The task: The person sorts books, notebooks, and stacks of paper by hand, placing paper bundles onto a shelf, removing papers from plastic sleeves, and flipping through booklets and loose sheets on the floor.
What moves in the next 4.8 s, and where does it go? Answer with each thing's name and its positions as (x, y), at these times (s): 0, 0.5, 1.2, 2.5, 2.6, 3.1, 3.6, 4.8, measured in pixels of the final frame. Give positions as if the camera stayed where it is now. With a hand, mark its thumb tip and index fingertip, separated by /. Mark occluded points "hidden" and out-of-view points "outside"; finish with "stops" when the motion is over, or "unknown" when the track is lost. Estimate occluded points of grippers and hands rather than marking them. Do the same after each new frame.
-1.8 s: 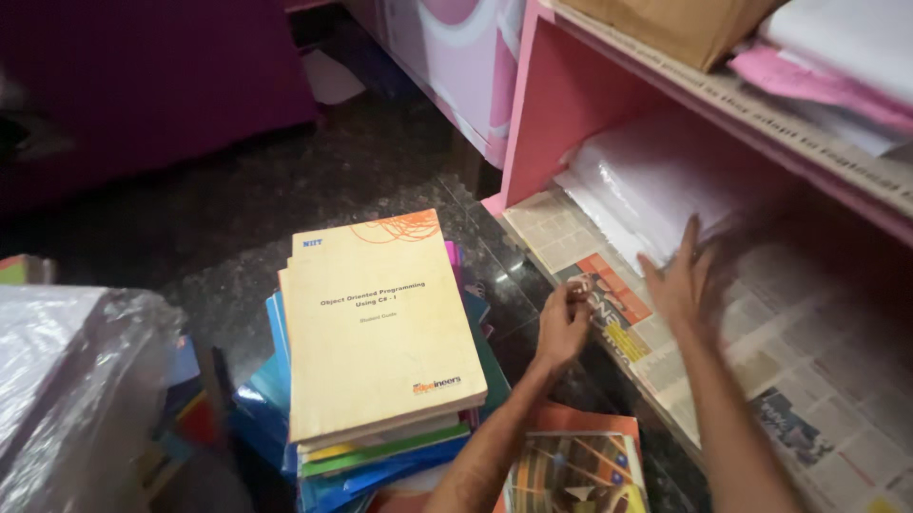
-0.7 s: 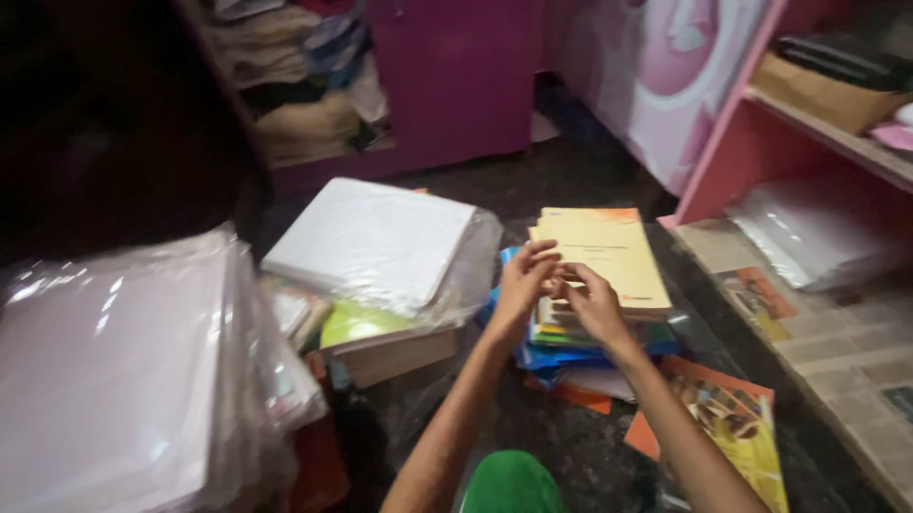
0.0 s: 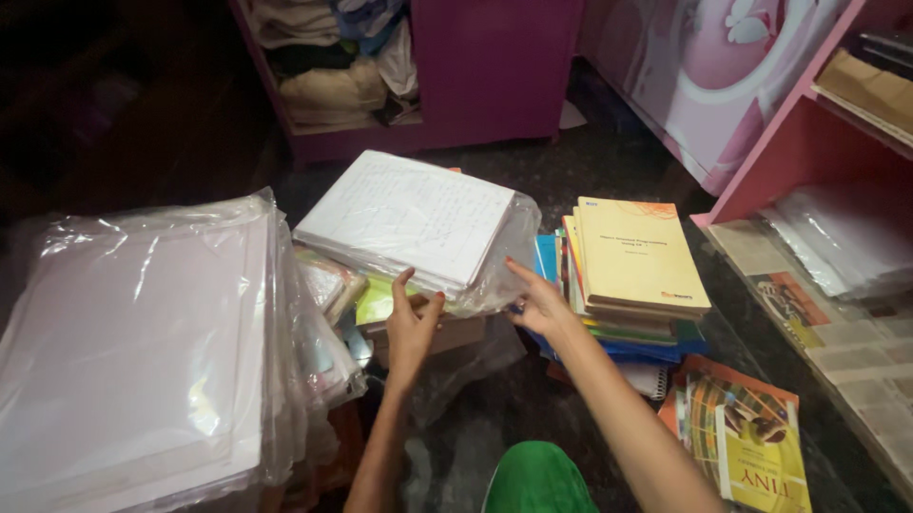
plastic-wrapped paper bundle marked VDC ATP: (414, 225) (420, 220) (582, 201) outside outside outside outside outside
left hand: (436, 295)/(411, 274) (456, 310)/(455, 264) (565, 185)/(578, 175) (907, 426)/(883, 426) (890, 437)/(861, 430) (871, 430)/(857, 429) outside (863, 423)/(828, 384)
right hand: (511, 264)/(505, 264) (505, 263)/(500, 268) (722, 278)/(776, 221) outside outside outside outside outside

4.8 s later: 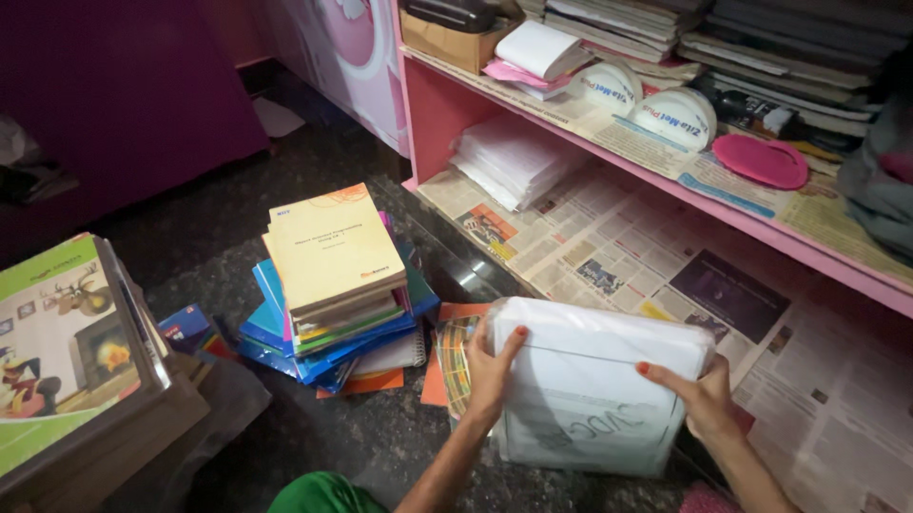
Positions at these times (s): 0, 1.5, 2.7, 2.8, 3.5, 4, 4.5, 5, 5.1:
plastic-wrapped paper bundle marked VDC ATP: (593, 388) (517, 163) (528, 143) (531, 143) (516, 157) stops
left hand: (525, 332)/(509, 309) (471, 175)/(466, 178) (496, 176)/(481, 173) (492, 180)/(476, 175) (452, 212)/(464, 208) (467, 322)/(464, 272) (396, 263)/(455, 243) (34, 429)/(43, 384) outside
right hand: (644, 370)/(654, 341) (604, 129)/(602, 125) (553, 159)/(558, 166) (555, 163)/(561, 170) (496, 277)/(494, 273) (469, 260)/(418, 266) (416, 334)/(410, 273) (443, 324)/(426, 273) (404, 334)/(372, 285)

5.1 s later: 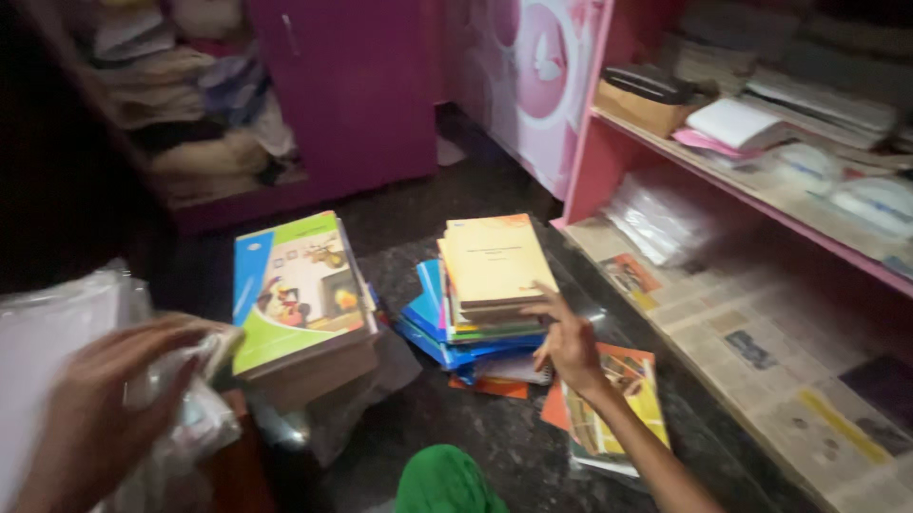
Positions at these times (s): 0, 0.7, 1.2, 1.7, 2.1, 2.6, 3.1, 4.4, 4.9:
blank white paper bundle in clear plastic sleeve: (43, 342) outside outside outside (40, 432) (357, 305) (649, 331) (723, 436) (731, 436)
left hand: (212, 361)/(214, 330) outside outside outside outside (255, 346)/(256, 330) (542, 253)/(541, 245) (660, 375)/(666, 372) (658, 376)/(667, 372)
right hand: (555, 332)/(538, 281) (168, 442)/(173, 436) (159, 453)/(162, 449) (143, 475)/(169, 441) (230, 437)/(233, 407) (477, 357)/(464, 318) (697, 385)/(696, 366) (874, 468)/(851, 415) (883, 443)/(861, 412)

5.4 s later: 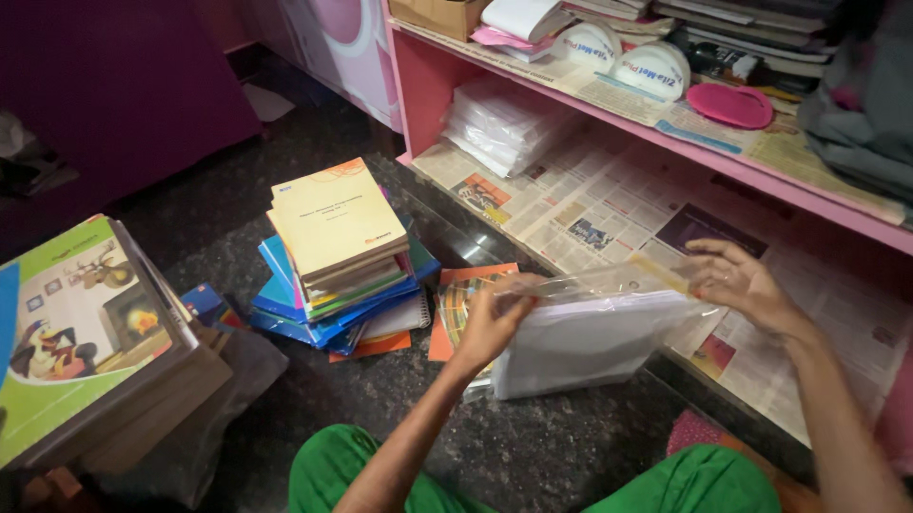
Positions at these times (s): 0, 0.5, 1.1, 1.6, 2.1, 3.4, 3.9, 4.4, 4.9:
left hand: (534, 299)/(546, 280) (530, 275)/(534, 275) (536, 290)/(534, 276) (538, 301)/(538, 295) (538, 305)/(544, 299) (529, 323)/(555, 307) (530, 320)/(556, 306) (530, 318)/(556, 307) (516, 318)/(551, 307)
right hand: (700, 284)/(698, 247) (666, 279)/(655, 257) (693, 247)/(688, 245) (708, 326)/(708, 268) (685, 282)/(682, 273) (613, 310)/(598, 298) (654, 328)/(667, 326) (639, 300)/(633, 296) (648, 309)/(644, 312)

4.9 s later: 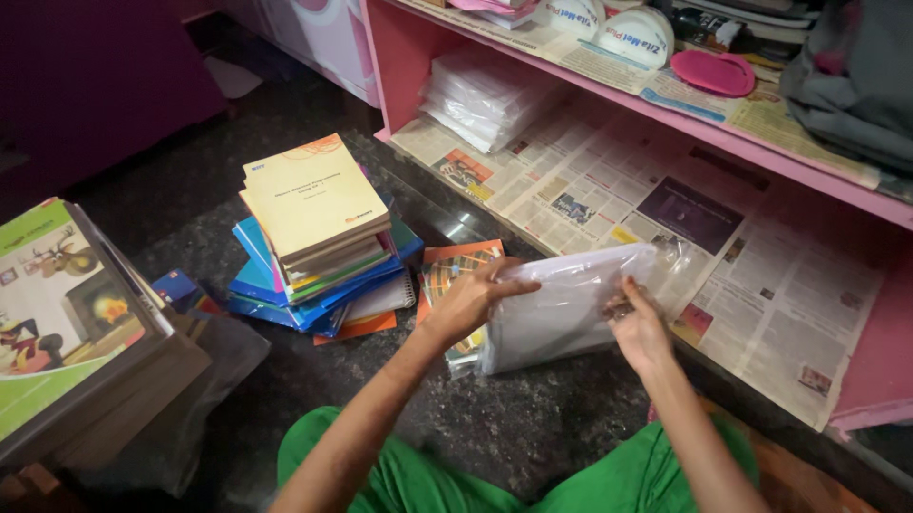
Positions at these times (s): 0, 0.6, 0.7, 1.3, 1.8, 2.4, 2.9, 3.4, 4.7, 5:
blank white paper bundle in clear plastic sleeve: (568, 306) (558, 302) (559, 302) (563, 310) (566, 310) (562, 313) (532, 275) (489, 285) (509, 88) (504, 71)
left hand: (499, 294)/(534, 282) (484, 302)/(517, 300) (490, 315)/(513, 307) (505, 316)/(529, 297) (506, 312)/(505, 269) (477, 335)/(480, 310) (404, 335)/(453, 337) (440, 341)/(445, 324) (431, 189)/(425, 174) (430, 203)/(427, 189)
right hand: (628, 280)/(625, 283) (650, 276)/(647, 273) (651, 277)/(648, 273) (653, 285)/(693, 201) (640, 276)/(640, 253) (647, 303)/(640, 272) (574, 367)/(553, 348) (596, 343)/(595, 301) (564, 112)/(578, 97) (552, 79)/(556, 79)

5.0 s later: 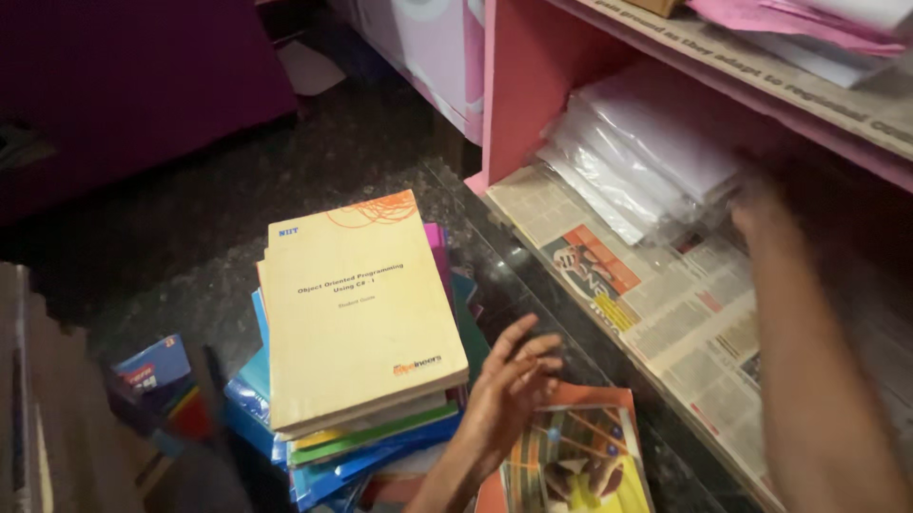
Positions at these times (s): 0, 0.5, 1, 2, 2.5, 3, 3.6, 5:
blank white paper bundle in clear plastic sleeve: (676, 131) (676, 126) (662, 124) (659, 160) stops
left hand: (534, 358)/(529, 318) (554, 359)/(556, 324) (562, 370)/(573, 339) outside unknown
right hand: (745, 149)/(746, 146) (683, 184)/(715, 178) (674, 184)/(715, 151) (285, 475)/(271, 458) outside outside outside outside

